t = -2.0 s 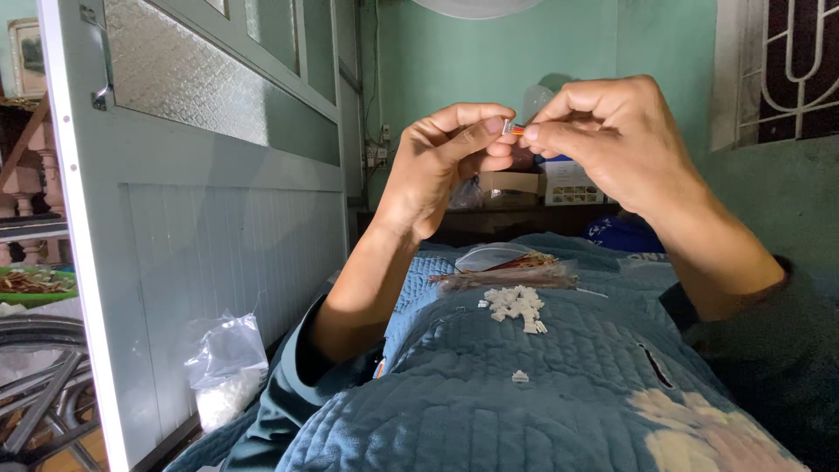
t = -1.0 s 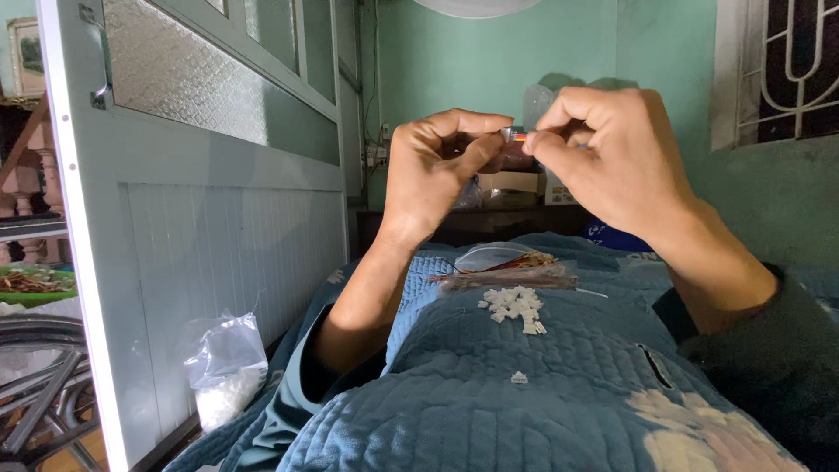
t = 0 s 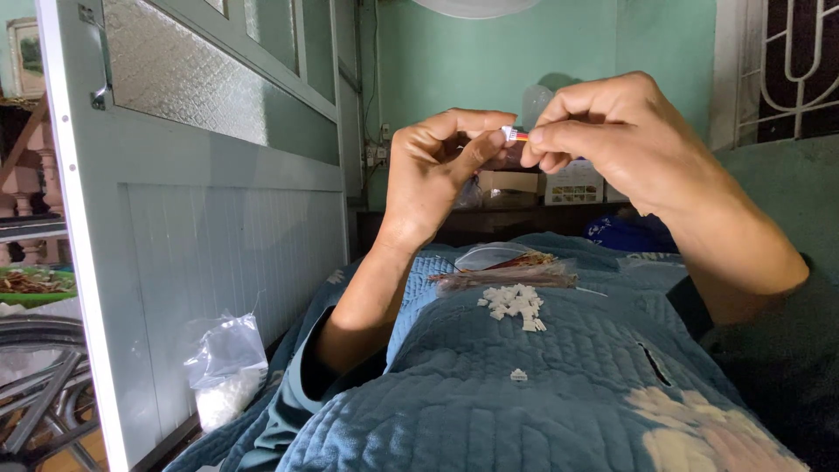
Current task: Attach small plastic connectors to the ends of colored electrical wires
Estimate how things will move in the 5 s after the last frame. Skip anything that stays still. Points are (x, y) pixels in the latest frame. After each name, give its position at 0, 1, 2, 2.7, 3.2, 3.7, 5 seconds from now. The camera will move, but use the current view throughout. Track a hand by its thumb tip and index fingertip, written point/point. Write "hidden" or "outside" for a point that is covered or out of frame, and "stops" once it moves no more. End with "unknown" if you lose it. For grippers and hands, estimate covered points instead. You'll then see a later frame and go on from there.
red, yellow and black wire bundle: (523, 136) (518, 132) (509, 137) (465, 198) (489, 207) (383, 279) hidden
small white plastic connector: (509, 134) (502, 127) hidden (457, 114) (491, 135) hidden hidden
red, yellow and black wire bundle: hidden hidden hidden hidden (495, 240) (519, 168) (561, 78)
left hand: (500, 134)/(512, 121) (494, 127)/(502, 118) (494, 128)/(504, 137) (464, 134)/(464, 103) (504, 165)/(499, 125) (419, 233)/(427, 235) (526, 178)/(530, 172)
right hand: (530, 136)/(529, 154) (521, 134)/(520, 139) (517, 137)/(515, 151) (522, 258)/(521, 261) (520, 235)/(517, 242) (537, 210)/(537, 213) (518, 158)/(526, 158)

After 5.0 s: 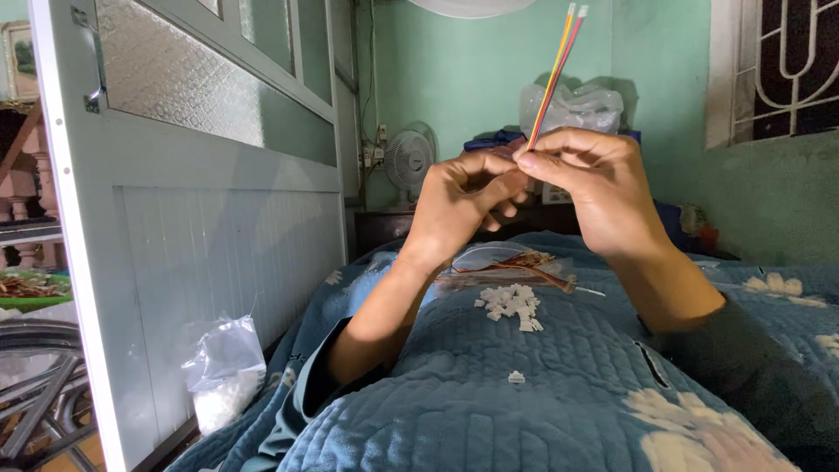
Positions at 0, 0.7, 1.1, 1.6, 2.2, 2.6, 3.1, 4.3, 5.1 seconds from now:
red, yellow and black wire bundle: (554, 79) (537, 190) (540, 211) (577, 168) (575, 167) (577, 168) (524, 139) (518, 142) (511, 138)
left hand: (521, 178)/(526, 172) (524, 164)/(525, 146) (528, 142)/(524, 147) (532, 340)/(543, 328) (555, 324)/(552, 322) (536, 263)/(543, 264) (494, 132)/(509, 126) (498, 139)/(507, 131) (493, 135)/(503, 130)
right hand: (514, 159)/(522, 159) (532, 154)/(533, 145) (520, 165)/(528, 173) (538, 133)/(539, 129) (531, 138)/(535, 141) (534, 140)/(537, 140) (526, 144)/(523, 135) (530, 142)/(529, 160) (517, 136)/(516, 143)

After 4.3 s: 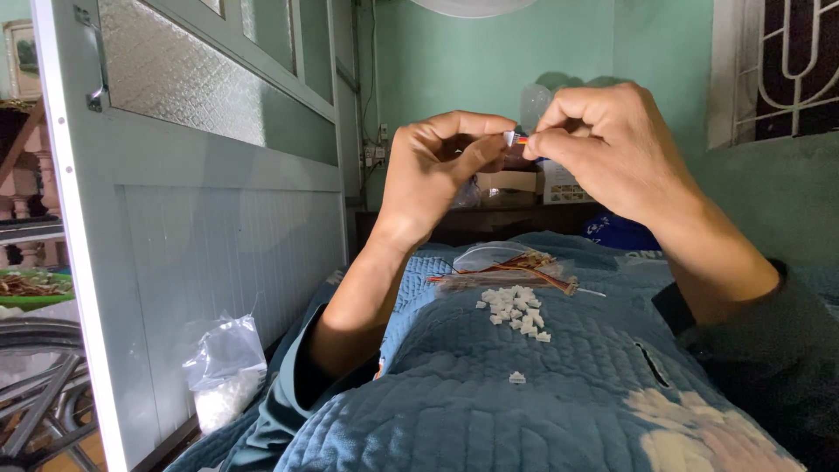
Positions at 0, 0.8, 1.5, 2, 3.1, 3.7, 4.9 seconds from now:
red, yellow and black wire bundle: (522, 140) (515, 136) (511, 128) (453, 163) hidden hidden hidden
small white plastic connector: (509, 138) (503, 133) (447, 109) (402, 90) hidden hidden hidden
red, yellow and black wire bundle: (543, 274) (543, 274) (543, 274) (543, 274) (521, 86) (540, 188) (584, 158)
left hand: (501, 136)/(511, 128) (496, 133)/(506, 127) (494, 122)/(505, 132) (410, 91)/(406, 85) (524, 182)/(526, 180) (521, 179)/(518, 162) (552, 268)/(553, 256)
right hand: (533, 140)/(533, 159) (521, 134)/(519, 141) (517, 126)/(524, 146) (548, 186)/(545, 203) (512, 152)/(516, 156) (529, 137)/(531, 143) (536, 125)/(539, 122)

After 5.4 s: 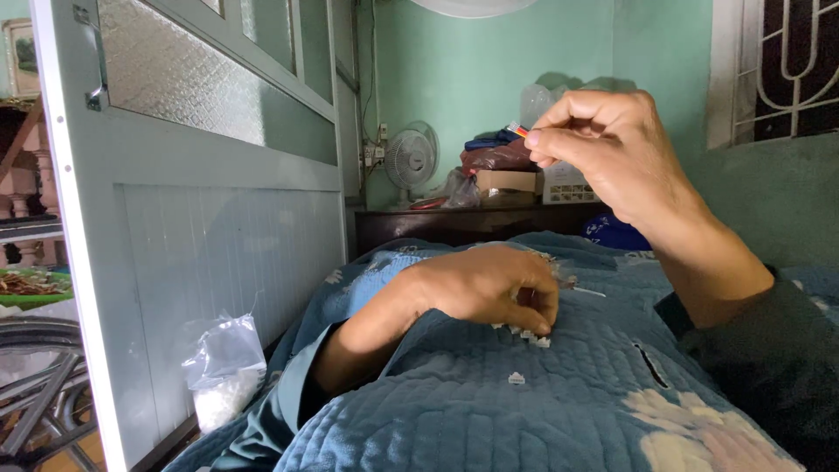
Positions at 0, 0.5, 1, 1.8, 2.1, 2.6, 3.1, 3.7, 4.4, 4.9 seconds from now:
red, yellow and black wire bundle: (523, 132) (523, 135) (528, 138) (517, 152) (518, 155) (520, 155) (515, 148) (537, 150) (507, 149) (504, 149)
small white plastic connector: hidden hidden (502, 150) (505, 148) (506, 153) (507, 151) (500, 144) (498, 145) (492, 142) (491, 137)
left hand: (548, 332)/(544, 329) (556, 296)/(566, 298) (491, 146)/(499, 142) (495, 138)/(511, 138) (497, 144)/(509, 143) (499, 154)/(513, 146) (493, 145)/(504, 140) (493, 145)/(504, 138) (486, 143)/(499, 138) (496, 145)/(499, 127)
right hand: (529, 136)/(530, 141) (531, 139)/(532, 147) (537, 145)/(530, 138) (529, 153)/(523, 161) (524, 155)/(524, 164) (537, 157)/(534, 172) (522, 148)/(514, 150) (520, 148)/(515, 159) (512, 153)/(511, 161) (507, 153)/(506, 165)

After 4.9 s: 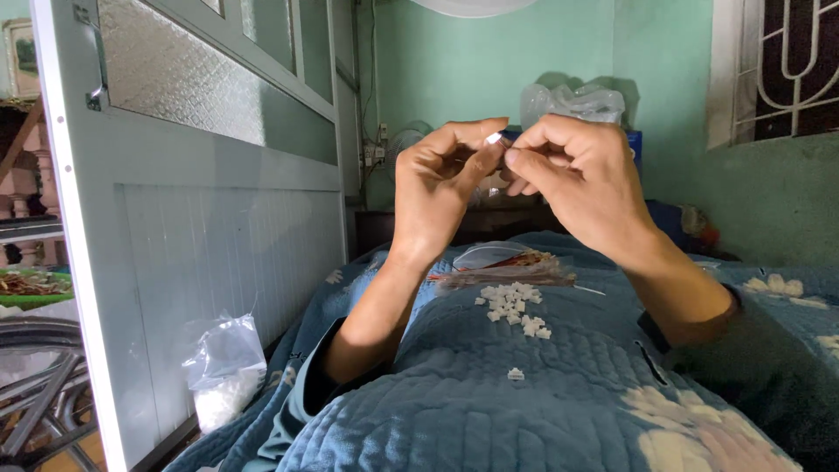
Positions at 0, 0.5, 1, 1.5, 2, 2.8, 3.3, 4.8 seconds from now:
red, yellow and black wire bundle: (506, 149) (512, 207) (509, 209) (474, 216) (369, 283) hidden hidden hidden
red, yellow and black wire bundle: hidden hidden hidden (497, 262) (495, 253) (525, 103) (550, 133) (539, 218)
left hand: (498, 146)/(501, 127) (507, 164)/(505, 131) (511, 166)/(507, 135) (504, 162)/(502, 140) (419, 251)/(430, 247) (519, 193)/(520, 184) (523, 205)/(523, 209) (533, 145)/(529, 144)
right hand: (509, 153)/(508, 165) (527, 261)/(535, 262) (524, 275)/(541, 273) (529, 229)/(531, 241) (523, 231)/(522, 239) (525, 169)/(530, 166) (534, 152)/(541, 149) (519, 175)/(520, 180)

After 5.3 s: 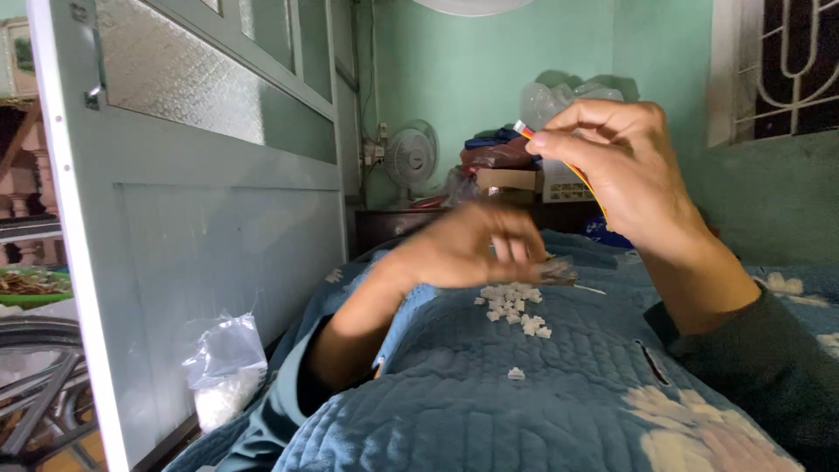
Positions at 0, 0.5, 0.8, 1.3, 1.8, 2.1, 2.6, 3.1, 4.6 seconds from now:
red, yellow and black wire bundle: (577, 172) (515, 151) (522, 148) (526, 139) (519, 145) (517, 149) (517, 149) (519, 152) (507, 138)
left hand: (544, 275)/(547, 261) (542, 298)/(545, 294) (535, 253)/(553, 249) (488, 146)/(501, 133) (489, 139)/(504, 126) (492, 138)/(507, 131) (494, 141)/(512, 134) (504, 148)/(516, 137) (488, 133)/(503, 119)
right hand: (529, 135)/(533, 138) (529, 160)/(531, 161) (534, 156)/(529, 157) (529, 143)/(533, 150) (522, 148)/(514, 144) (520, 150)/(513, 152) (520, 151)/(526, 160) (529, 149)/(522, 165) (519, 138)/(522, 156)

